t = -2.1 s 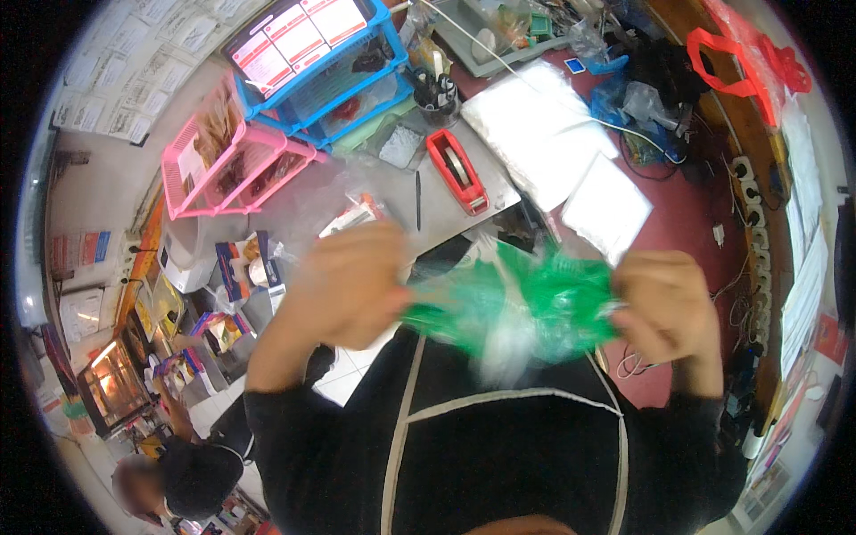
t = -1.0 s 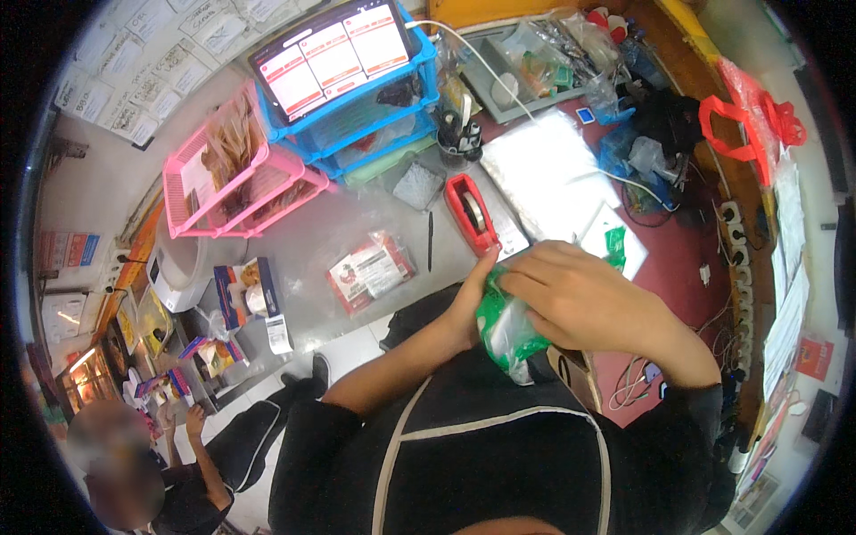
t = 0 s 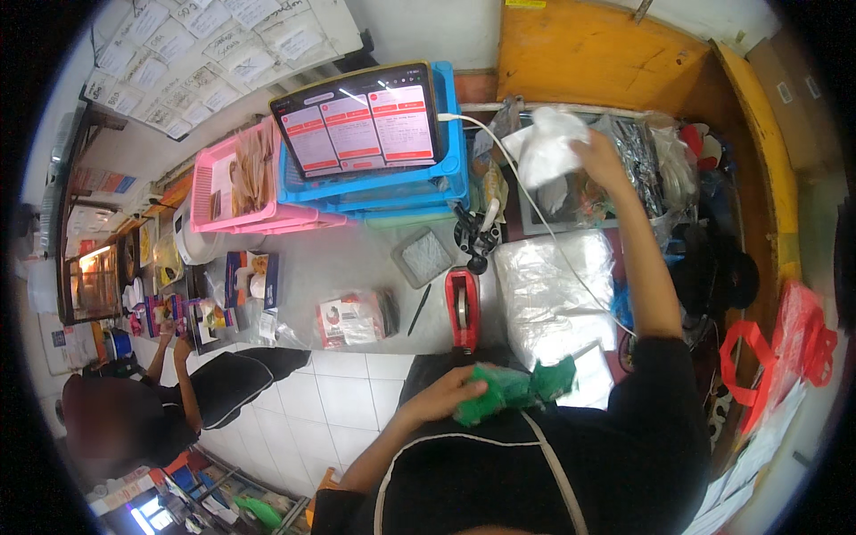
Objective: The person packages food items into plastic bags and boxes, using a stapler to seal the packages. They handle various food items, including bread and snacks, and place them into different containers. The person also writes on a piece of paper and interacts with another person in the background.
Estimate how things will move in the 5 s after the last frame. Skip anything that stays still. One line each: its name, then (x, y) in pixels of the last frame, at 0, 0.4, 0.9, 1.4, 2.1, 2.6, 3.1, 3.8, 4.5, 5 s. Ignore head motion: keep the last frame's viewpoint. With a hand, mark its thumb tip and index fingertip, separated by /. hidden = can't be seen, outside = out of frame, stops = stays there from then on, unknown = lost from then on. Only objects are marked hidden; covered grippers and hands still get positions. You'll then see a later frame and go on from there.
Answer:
green plastic wrapper: (512, 388) (488, 379) (496, 398) (444, 410) (423, 433) (464, 404) (502, 360) hidden hidden hidden
small white bundle of plastic bags: (548, 147) (545, 173) (545, 173) (545, 173) (545, 173) (545, 173) (545, 173) (545, 173) (545, 173) hidden
thin clear plastic bag: hidden hidden hidden hidden hidden hidden hidden (537, 384) (414, 389) (377, 291)
red food box in a clear bag with receipt: (354, 320) (354, 320) (354, 320) (354, 320) (354, 320) (354, 320) (354, 320) (354, 320) (354, 320) (378, 308)
left hand: (486, 384)/(500, 380) (478, 353)/(483, 356) (484, 404)/(499, 386) (423, 397)/(434, 389) (416, 413)/(427, 415) (464, 416)/(459, 402) (523, 361)/(518, 357) (534, 350)/(531, 341) (418, 388)/(430, 375) (357, 303)/(351, 292)
right hand: (572, 146)/(568, 139) (573, 129)/(573, 124) (554, 155)/(555, 156) (572, 130)/(575, 133) (567, 153)/(573, 155) (585, 135)/(595, 135) unknown

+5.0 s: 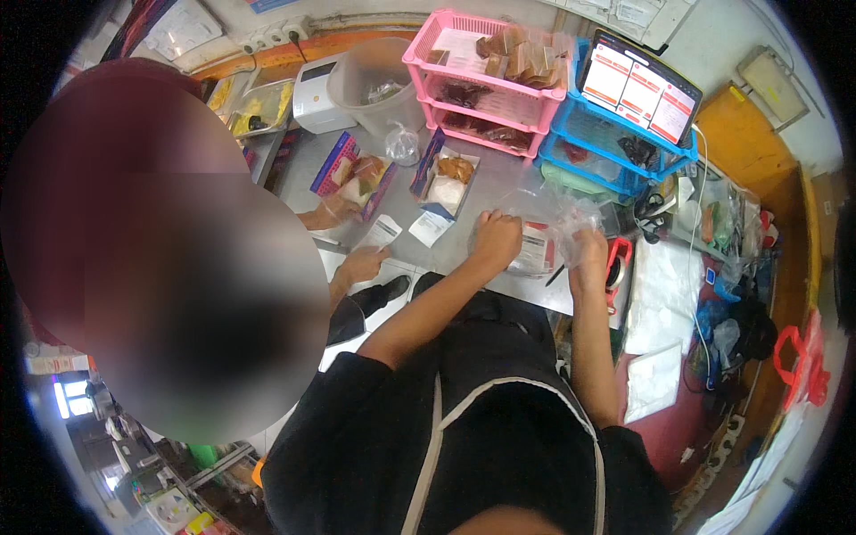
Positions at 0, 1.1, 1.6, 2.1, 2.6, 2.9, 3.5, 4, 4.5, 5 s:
red food box in a clear bag with receipt: (531, 246) (506, 241) (524, 250) (524, 249) (522, 248) (519, 249) (517, 249) (511, 244) (520, 244) (532, 238)
left hand: (519, 231)/(516, 218) (491, 231)/(493, 230) (498, 242)/(498, 241) (497, 244)/(499, 242) (497, 244)/(496, 242) (497, 246)/(498, 243) (503, 245)/(503, 243) (395, 215)/(392, 198) (491, 222)/(493, 225) (516, 247)/(526, 228)
right hand: (576, 229)/(571, 212) (522, 239)/(519, 218) (507, 238)/(509, 231) (511, 228)/(515, 230) (508, 233)/(519, 229) (518, 236)/(528, 233) (527, 238)/(531, 231) (527, 243)/(530, 219) (568, 244)/(591, 236) (521, 248)/(539, 213)

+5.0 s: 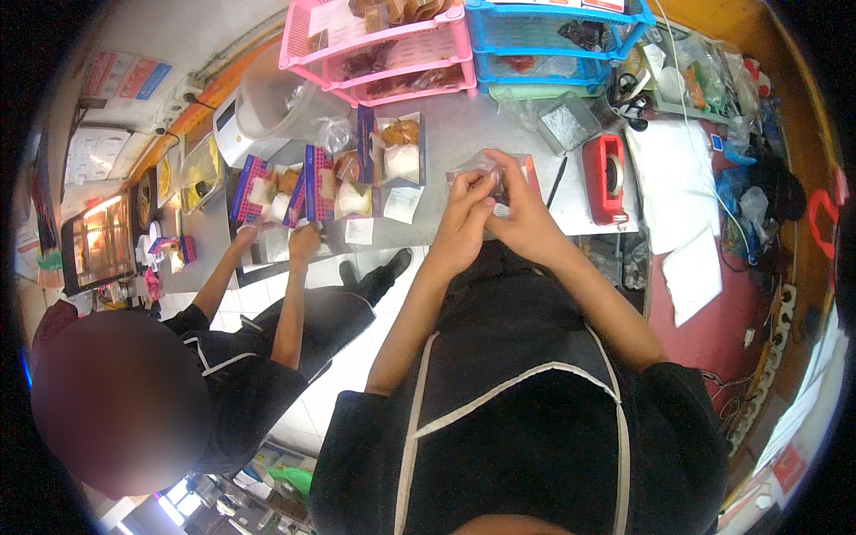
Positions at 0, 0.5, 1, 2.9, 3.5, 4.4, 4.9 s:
red food box in a clear bag with receipt: (498, 185) (496, 179) (494, 207) (505, 182) (506, 142) (476, 198) (475, 194)
left hand: (484, 202)/(488, 175) (483, 173)/(483, 167) (478, 163)/(493, 187) (492, 189)/(491, 184) (436, 79)/(435, 120) (451, 198)/(447, 187) (446, 193)/(451, 176)
right hand: (491, 201)/(494, 155) (486, 199)/(470, 178) (495, 182)/(495, 176) (477, 193)/(478, 176) (521, 176)/(565, 92) (541, 121)/(541, 120) (548, 114)/(548, 114)

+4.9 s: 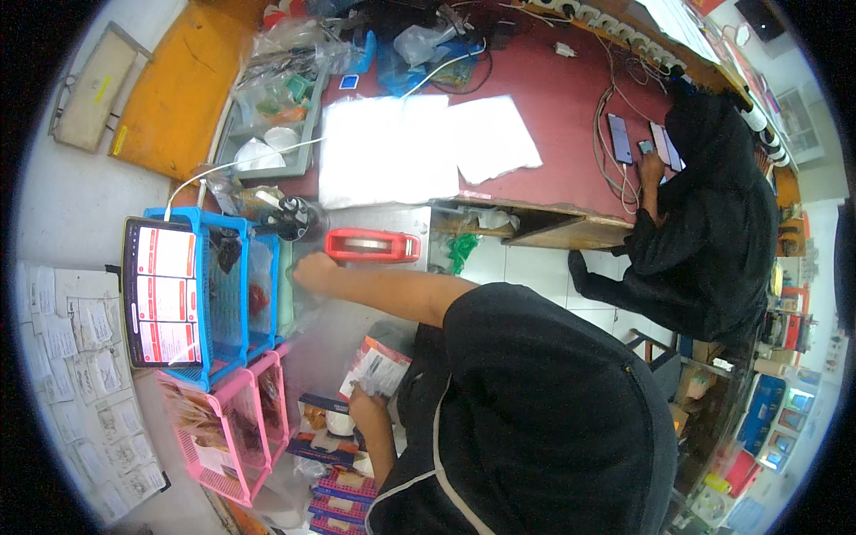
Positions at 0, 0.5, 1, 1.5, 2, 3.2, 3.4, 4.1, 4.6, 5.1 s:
red food box in a clear bag with receipt: (379, 366) (377, 361) (377, 362) (379, 355) (373, 371) (370, 360) (373, 351) (376, 345) (379, 365) (379, 365)
left hand: (374, 395)/(359, 385) (372, 393)/(361, 380) (367, 394)/(355, 385) (366, 371)/(372, 381) (374, 373)/(371, 369) (371, 358)/(370, 362) (374, 353)/(374, 357) (373, 351)/(373, 356) (389, 369)/(379, 366) (383, 366)/(365, 368)
right hand: (309, 283)/(310, 281) (296, 299)/(299, 296) (362, 376)/(362, 373) (372, 370)/(367, 365) (376, 365)/(373, 361) (372, 348)/(372, 345) (370, 341)/(373, 338) (366, 340)/(369, 337) (356, 361)/(351, 360) (365, 358)/(358, 359)

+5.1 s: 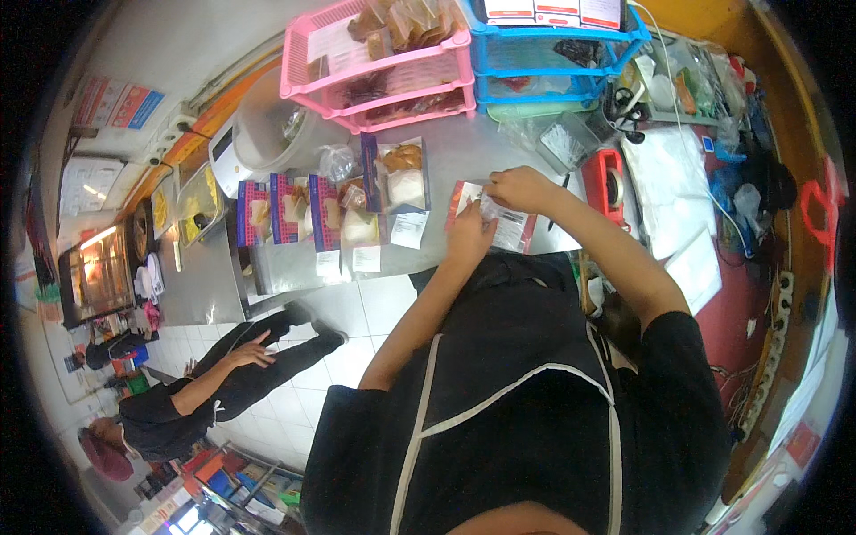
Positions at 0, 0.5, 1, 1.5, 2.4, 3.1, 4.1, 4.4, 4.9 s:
red food box in a clear bag with receipt: (492, 218) (473, 220) (589, 297) (688, 411) (657, 445) stops
left hand: (493, 222)/(482, 204) (472, 221)/(470, 218) (602, 309)/(600, 284) (690, 375)/(694, 368) (658, 330)/(657, 321) (647, 394)/(644, 385) (644, 434)/(644, 425) stops
right hand: (499, 202)/(493, 194) (470, 206)/(472, 193) (579, 297)/(581, 287) (680, 415)/(689, 406) (657, 444)/(656, 449) (656, 441)/(658, 438) (698, 528)/(702, 533) stops

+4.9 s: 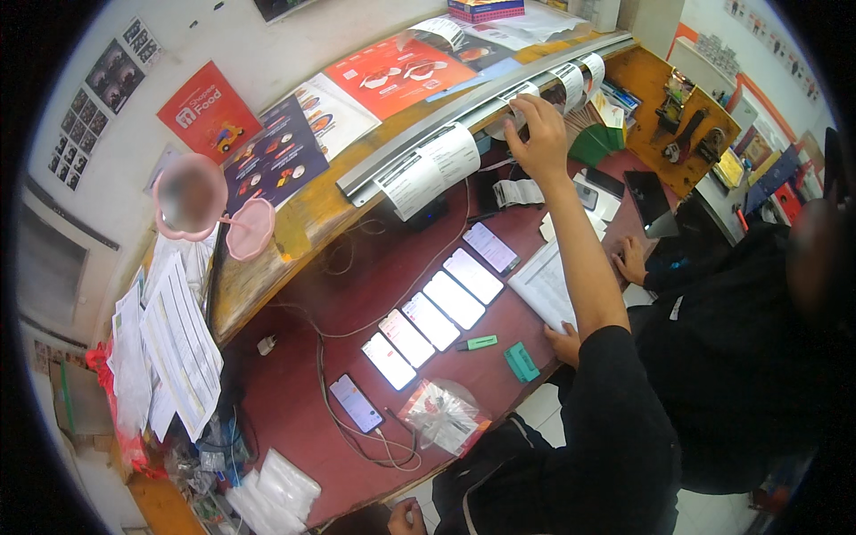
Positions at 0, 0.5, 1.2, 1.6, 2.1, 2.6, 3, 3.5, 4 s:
red food box in a clear bag with receipt: (444, 417) (444, 417) (441, 418) (445, 412) (380, 165) hidden hidden hidden hidden
left hand: (415, 506)/(413, 499) (419, 497)/(416, 491) (422, 484)/(416, 480) (415, 498)/(412, 494) (411, 504)/(407, 500) outside outside outside outside
right hand: (514, 120)/(517, 103) (550, 93)/(555, 79) (443, 406)/(427, 390) (437, 410)/(440, 406) outside/(421, 29) (261, 153)/(267, 147) (247, 385)/(240, 375) outside outside

